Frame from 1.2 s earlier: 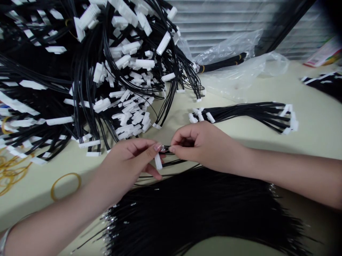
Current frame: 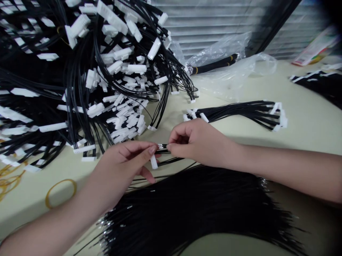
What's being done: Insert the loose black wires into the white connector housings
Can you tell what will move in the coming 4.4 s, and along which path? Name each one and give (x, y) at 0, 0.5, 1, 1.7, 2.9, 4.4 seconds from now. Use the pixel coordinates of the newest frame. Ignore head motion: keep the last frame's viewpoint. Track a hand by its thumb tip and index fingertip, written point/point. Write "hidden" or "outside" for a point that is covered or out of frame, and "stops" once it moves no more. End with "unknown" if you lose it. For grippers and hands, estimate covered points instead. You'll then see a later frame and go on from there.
white connector with black wire harness: (163, 163) (164, 164) (163, 163) (163, 165) (163, 165) (159, 151)
small bunch of black crimped wires: (164, 146) (165, 146) (165, 146) (162, 147) (162, 147) (166, 159)
left hand: (157, 151)/(156, 150) (160, 154)/(157, 150) (161, 152)/(156, 150) (157, 153)/(154, 152) (157, 153)/(154, 150) (161, 158)/(157, 146)
right hand: (168, 149)/(172, 153) (171, 149)/(173, 152) (171, 149)/(171, 152) (166, 149)/(169, 153) (167, 151)/(171, 154) (173, 160)/(175, 166)

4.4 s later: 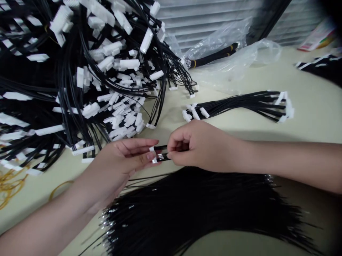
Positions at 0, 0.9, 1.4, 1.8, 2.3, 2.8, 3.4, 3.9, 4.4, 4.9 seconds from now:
right hand: (173, 158)/(175, 163) (171, 155)/(180, 162) (171, 154)/(181, 162) (170, 153)/(178, 160) (169, 152)/(174, 159) (171, 154)/(172, 160) (170, 152)/(175, 163) (169, 156)/(171, 162) (169, 152)/(171, 160) (166, 153)/(164, 160)

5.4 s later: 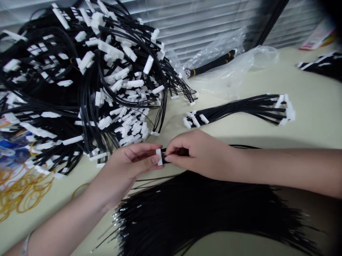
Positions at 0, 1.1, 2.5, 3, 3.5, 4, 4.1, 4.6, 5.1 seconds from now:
white connector with black wire harness: (162, 156) (164, 155) (172, 161) (172, 161) (161, 159) (167, 158) stops
few black crimped wires: hidden hidden (130, 213) (129, 203) (153, 158) (169, 150) (170, 150) (169, 152) (168, 153)
right hand: (169, 158)/(169, 162) (167, 185)/(164, 184) (130, 214)/(133, 220) (132, 203)/(135, 207) (152, 160)/(164, 167) (179, 152)/(183, 158) (179, 152)/(184, 158) (175, 152)/(183, 157) (173, 153)/(179, 159)

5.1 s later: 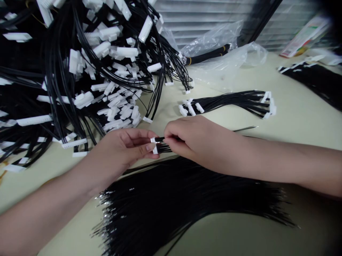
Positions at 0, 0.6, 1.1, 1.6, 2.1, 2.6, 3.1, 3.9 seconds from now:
single black crimped wire: hidden hidden hidden (161, 167) (165, 156) (161, 136) (182, 118) (167, 141)
right hand: (170, 140)/(176, 146) (165, 141)/(173, 148) (164, 140)/(168, 147) (170, 169)/(170, 171) (177, 157)/(180, 162) (169, 138)/(173, 149) (169, 125)/(164, 113) (172, 142)/(173, 147)

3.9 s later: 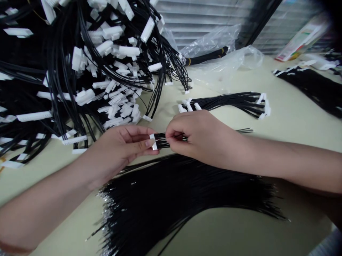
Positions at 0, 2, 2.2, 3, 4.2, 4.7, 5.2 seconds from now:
white connector with black wire harness: (161, 142) hidden hidden (169, 138) (176, 142) stops
small bunch of black crimped wires: hidden hidden hidden hidden (121, 193) (121, 194) (114, 196)
left hand: (154, 142)/(152, 135) (196, 222)/(194, 166) (189, 192)/(177, 138) (147, 140)/(151, 138) (147, 142)/(153, 136) (147, 142)/(154, 136) (145, 143)/(153, 140)

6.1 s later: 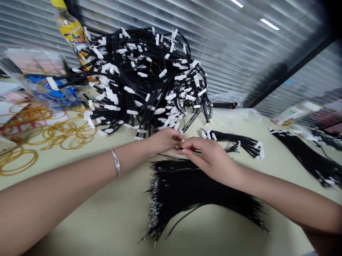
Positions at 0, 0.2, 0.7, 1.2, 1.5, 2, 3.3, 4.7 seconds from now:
white connector with black wire harness: (222, 149) (183, 147) (187, 144) (187, 144) (184, 144) (188, 145) stops
small bunch of black crimped wires: (184, 149) (186, 144) (193, 141) (197, 141) (194, 143) (195, 147) stops
left hand: (184, 149)/(189, 146) (182, 149)/(188, 147) (187, 144)/(189, 145) (188, 146)/(189, 145) (188, 149)/(190, 144) (188, 146)/(189, 143) (187, 145)/(185, 140) (188, 146)/(185, 142)
right hand: (185, 152)/(184, 155) (187, 147)/(187, 153) (193, 146)/(192, 152) (194, 149)/(191, 149) (194, 151)/(188, 149) (199, 151)/(197, 156) (198, 149)/(201, 154) (197, 149)/(196, 152)

